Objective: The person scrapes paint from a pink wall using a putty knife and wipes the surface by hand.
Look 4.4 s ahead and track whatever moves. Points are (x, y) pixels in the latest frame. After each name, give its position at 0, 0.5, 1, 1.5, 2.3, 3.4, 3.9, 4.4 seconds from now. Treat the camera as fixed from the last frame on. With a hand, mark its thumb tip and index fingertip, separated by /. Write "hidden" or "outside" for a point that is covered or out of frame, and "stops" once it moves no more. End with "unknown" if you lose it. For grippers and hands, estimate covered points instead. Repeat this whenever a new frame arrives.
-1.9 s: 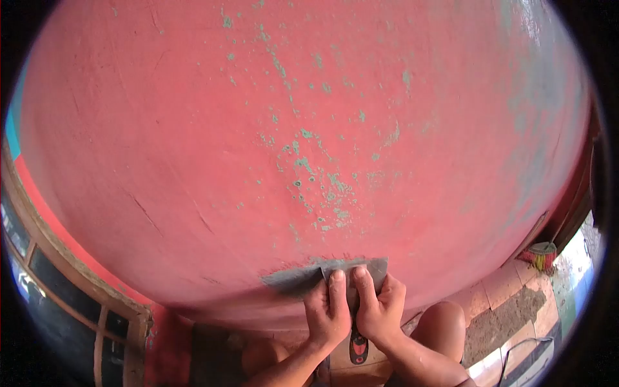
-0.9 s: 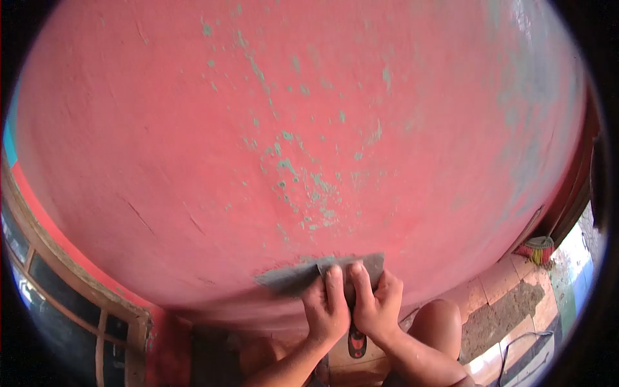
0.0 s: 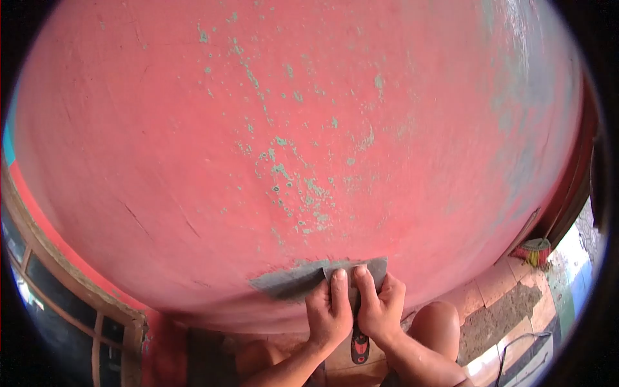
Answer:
putty knife with black and red handle: (354, 292) (356, 291) (357, 288) (363, 288) (378, 285) (376, 280) (378, 288) (377, 287)
left hand: (339, 270)/(350, 282) (343, 270)/(352, 286) (341, 272)/(350, 287) (351, 269)/(357, 282) (365, 267)/(373, 277) (365, 275)/(368, 284) stops
right hand: (361, 266)/(355, 279) (365, 268)/(360, 282) (366, 266)/(360, 281) (370, 267)/(365, 281) (385, 264)/(378, 277) (385, 260)/(377, 273) (386, 266)/(377, 277) (386, 271)/(378, 285)

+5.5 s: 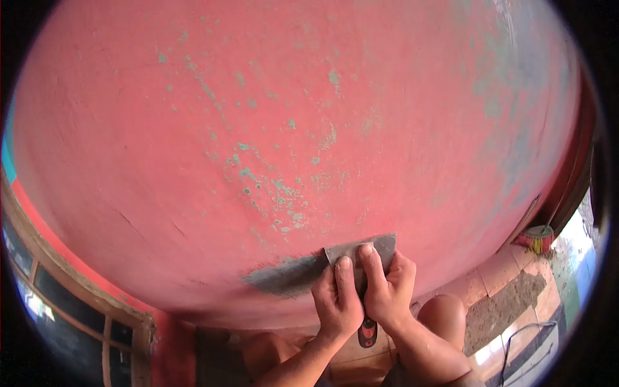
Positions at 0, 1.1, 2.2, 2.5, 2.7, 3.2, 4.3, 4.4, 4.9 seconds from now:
putty knife with black and red handle: (360, 274) (363, 278) (369, 286) (372, 283) (374, 284) (371, 276) (364, 278) (367, 277) (355, 280)
left hand: (344, 263)/(353, 271) (349, 267)/(356, 274) (358, 274)/(368, 272) (359, 265)/(367, 275) (363, 268)/(372, 273) (357, 268)/(367, 270) (350, 265)/(362, 271) (353, 267)/(364, 274) (342, 266)/(352, 276)
right hand: (369, 254)/(364, 269) (373, 255)/(368, 270) (377, 260)/(370, 272) (379, 260)/(372, 270) (382, 260)/(374, 271) (379, 258)/(375, 273) (373, 255)/(368, 266) (374, 257)/(368, 267) (362, 261)/(358, 272)

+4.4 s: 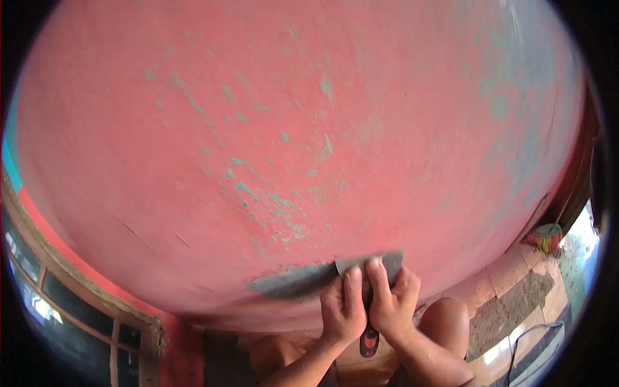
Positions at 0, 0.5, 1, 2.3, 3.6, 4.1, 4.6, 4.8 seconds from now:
putty knife with black and red handle: (368, 284) (355, 288) (353, 295) (326, 291) (330, 302) (301, 297) (299, 304) (300, 303)
left hand: (353, 274)/(365, 281) (341, 273)/(352, 283) (337, 277)/(352, 278) (308, 280)/(327, 288) (317, 287)/(332, 293) (283, 282)/(304, 292) (283, 288)/(303, 298) (284, 288)/(303, 303)
right hand: (374, 264)/(369, 274) (363, 268)/(359, 278) (360, 271)/(356, 282) (328, 271)/(329, 285) (330, 280)/(333, 292) (303, 280)/(310, 289) (295, 283)/(305, 290) (295, 285)/(307, 292)

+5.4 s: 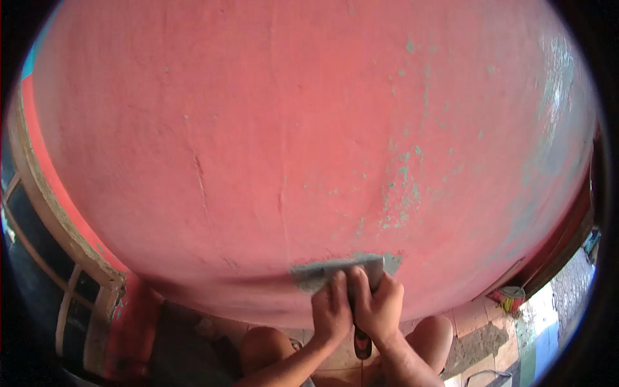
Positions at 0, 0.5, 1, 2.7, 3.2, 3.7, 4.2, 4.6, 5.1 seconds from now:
putty knife with black and red handle: (351, 288) (347, 285) (354, 303) (448, 314) (448, 291) (437, 285) (459, 274) (394, 290) (385, 301)
left hand: (338, 276)/(347, 288) (334, 272)/(346, 286) (322, 286)/(321, 299) (367, 353)/(377, 333) (399, 334)/(410, 303) (361, 309)/(377, 281) (370, 335)/(374, 315) (351, 314)/(349, 298) (376, 279)/(385, 285)
right hand: (357, 271)/(360, 279) (351, 267)/(355, 277) (356, 284)/(352, 293) (462, 292)/(452, 293) (461, 267)/(451, 274) (452, 264)/(441, 270) (479, 239)/(465, 247) (400, 265)/(391, 277) (394, 270)/(380, 283)

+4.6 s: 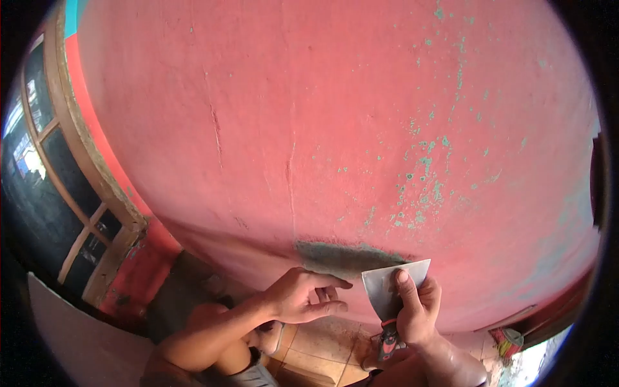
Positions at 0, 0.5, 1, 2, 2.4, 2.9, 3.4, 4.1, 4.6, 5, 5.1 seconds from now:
putty knife with black and red handle: (390, 297) (374, 307) (381, 289) (408, 300) (403, 301) (417, 302) (399, 293) (363, 280) stops
left hand: (342, 308)/(346, 291) (372, 280)/(382, 289) (374, 273)/(388, 286) (405, 282)/(412, 291) (406, 282)/(408, 294) (418, 283)/(421, 293) (390, 272)/(405, 283) (352, 258)/(367, 277) (356, 260)/(370, 279) (353, 256)/(366, 274) (354, 257)/(368, 274)
right hand: (404, 273)/(392, 283) (394, 276)/(377, 286) (398, 269)/(385, 278) (425, 284)/(409, 291) (419, 284)/(402, 292) (433, 283)/(417, 293) (413, 281)/(400, 283) (377, 263)/(371, 270) stops

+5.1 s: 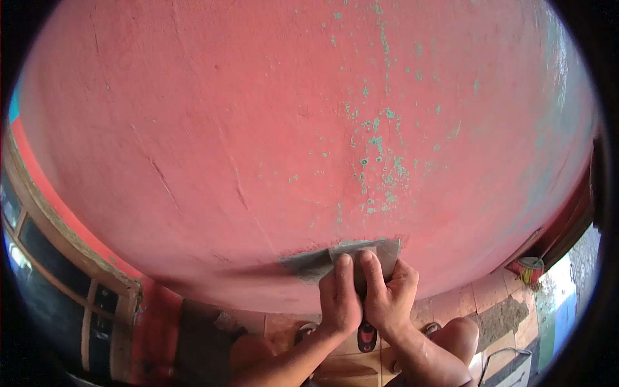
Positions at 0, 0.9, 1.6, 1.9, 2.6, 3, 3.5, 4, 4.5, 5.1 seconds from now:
putty knife with black and red handle: (361, 277) (358, 277) (382, 274) (388, 276) (399, 272) (403, 270) (394, 268) (385, 276) (391, 276) (397, 276)
left hand: (341, 257)/(362, 268) (340, 259)/(361, 269) (369, 257)/(385, 265) (375, 255)/(389, 268) (386, 250)/(397, 266) (393, 250)/(399, 267) (383, 248)/(398, 263) (375, 250)/(392, 264) (378, 253)/(390, 270) (388, 248)/(396, 267)
right hand: (369, 253)/(365, 262) (367, 253)/(361, 266) (392, 255)/(384, 269) (399, 250)/(389, 263) (409, 251)/(399, 264) (414, 245)/(403, 258) (406, 246)/(396, 259) (392, 251)/(385, 256) (395, 252)/(387, 257) (400, 251)/(393, 256)

